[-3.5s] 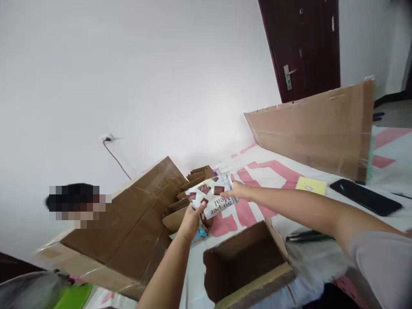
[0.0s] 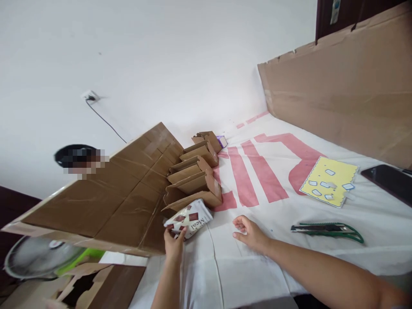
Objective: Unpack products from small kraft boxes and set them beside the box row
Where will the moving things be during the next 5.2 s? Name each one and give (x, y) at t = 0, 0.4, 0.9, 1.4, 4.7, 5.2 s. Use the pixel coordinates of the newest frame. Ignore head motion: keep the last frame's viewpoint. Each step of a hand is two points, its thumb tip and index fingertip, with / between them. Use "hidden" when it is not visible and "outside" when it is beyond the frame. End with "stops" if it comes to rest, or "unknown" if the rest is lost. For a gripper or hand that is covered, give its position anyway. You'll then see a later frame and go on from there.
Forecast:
small kraft box: (97, 288) (97, 288) (97, 288) (97, 288) (97, 288) (104, 298)
left hand: (187, 226)/(177, 225) (204, 224)/(198, 215) (212, 212)/(216, 202) (198, 233)/(193, 227) unknown
right hand: (233, 236)/(234, 225) (235, 235)/(235, 228) (236, 237)/(234, 230) (236, 240)/(233, 233) (237, 236)/(236, 233) (236, 238)/(236, 236)

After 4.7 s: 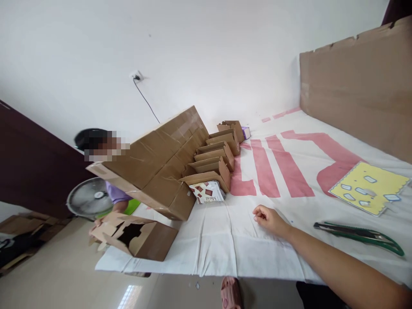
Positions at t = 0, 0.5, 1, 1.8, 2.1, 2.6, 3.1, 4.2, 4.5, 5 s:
small kraft box: (138, 236) (143, 237) (207, 237) (241, 231) (249, 236) (253, 240) (252, 243) (249, 247) (249, 249) (246, 251)
green utility knife: (359, 235) (359, 235) (359, 235) (359, 235) (359, 235) (359, 235) (322, 203) (298, 220) (331, 229) hidden
right hand: (255, 218)/(254, 216) (254, 220)/(253, 218) (248, 238)/(246, 213) (265, 233)/(256, 224) (274, 223)/(269, 220) (309, 211)/(304, 203) (318, 210)/(310, 197) (310, 217)/(290, 214) (344, 234)/(319, 225) (261, 222)/(259, 216)

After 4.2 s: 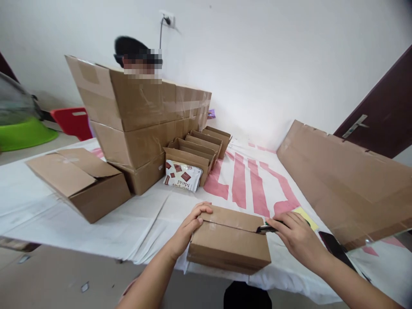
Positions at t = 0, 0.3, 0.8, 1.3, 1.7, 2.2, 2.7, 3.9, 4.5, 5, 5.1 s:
small kraft box: (230, 238) (230, 239) (229, 239) (227, 241) (227, 241) (228, 243) (230, 242) (231, 243) (234, 241) (238, 241) (239, 242)
green utility knife: (269, 228) (276, 245) hidden hidden hidden hidden hidden hidden (291, 255) stops
left hand: (203, 218)/(211, 213) (203, 217)/(211, 212) (203, 217)/(212, 211) (202, 216)/(211, 210) (203, 215)/(212, 210) (203, 216)/(211, 211) (202, 214)/(208, 200) (207, 217)/(207, 210) (200, 210)/(210, 209) (212, 228)/(215, 224) (216, 237)/(220, 228)
right hand: (281, 227)/(268, 221) (285, 250)/(271, 240) (247, 219)/(244, 214) (213, 223)/(213, 226) (210, 227)/(209, 223) (214, 225)/(213, 228) (225, 221)/(215, 217) (224, 214)/(219, 210) outside outside (285, 275)/(282, 282)

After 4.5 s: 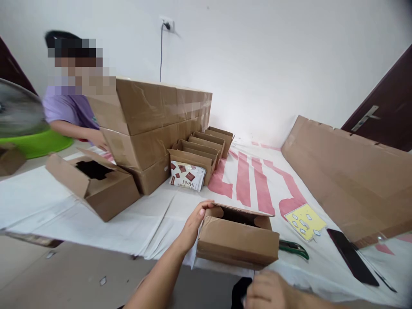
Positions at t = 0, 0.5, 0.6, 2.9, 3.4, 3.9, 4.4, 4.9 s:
small kraft box: (238, 237) (240, 237) (241, 238) (260, 242) (262, 236) (226, 207) (195, 192) (195, 192)
green and white drink carton: hidden hidden hidden (247, 249) (242, 228) (277, 193) (245, 241) (234, 241)
left hand: (203, 208)/(213, 207) (215, 225)/(218, 221) (220, 234)/(223, 225) (235, 287)/(231, 216) (226, 271)/(219, 205) (201, 231)/(192, 191) (178, 204)/(160, 190) (218, 252)/(226, 230)
right hand: outside (273, 306)/outside (290, 270)/(287, 278) (255, 255)/(250, 251) (252, 238)/(245, 230) (275, 206)/(275, 192) (252, 253)/(239, 231) (239, 258)/(236, 230)

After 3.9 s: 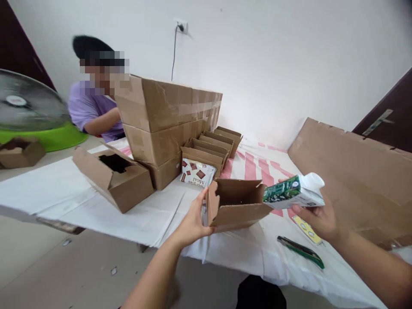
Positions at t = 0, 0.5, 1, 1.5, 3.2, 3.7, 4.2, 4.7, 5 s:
small kraft box: (238, 204) (208, 188) (208, 188) (208, 188) hidden (198, 173) (210, 161) (213, 155) (212, 156)
green and white drink carton: (293, 192) (256, 239) (244, 239) (260, 202) hidden (195, 199) (209, 183) (212, 174) (212, 176)
left hand: (214, 227)/(206, 187) (192, 199)/(177, 185) (228, 249)/(235, 227) (248, 205)/(250, 193) unknown
right hand: (290, 205)/(290, 192) (263, 251)/(251, 229) (248, 255)/(245, 229) (266, 212)/(264, 197) (218, 239)/(216, 220) (214, 242)/(213, 223) (216, 242)/(214, 223) (224, 233)/(220, 222) (225, 231)/(221, 224)

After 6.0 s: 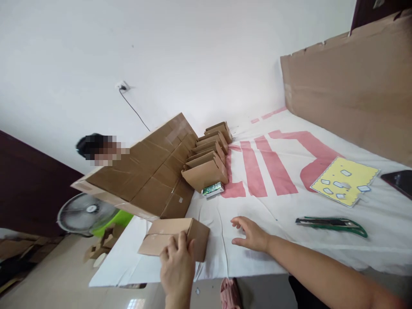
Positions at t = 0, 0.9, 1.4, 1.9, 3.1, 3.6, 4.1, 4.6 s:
green utility knife: (332, 224) (332, 224) (332, 224) (332, 224) (220, 223) (256, 221) (313, 222) hidden
small kraft box: (175, 238) (208, 225) (225, 224) (225, 225) (253, 241) (252, 235) (251, 235) (247, 237)
left hand: (191, 240)/(182, 233) (200, 224)/(194, 214) (201, 227)/(201, 216) (202, 226)/(203, 216) (226, 233)/(222, 217) stops
right hand: (233, 243)/(230, 224) (237, 238)/(234, 208) (253, 196)/(247, 202) (251, 196)/(254, 197) (226, 220)/(219, 218) (262, 216)/(252, 216) (317, 227)/(303, 218) (251, 230)/(248, 222)

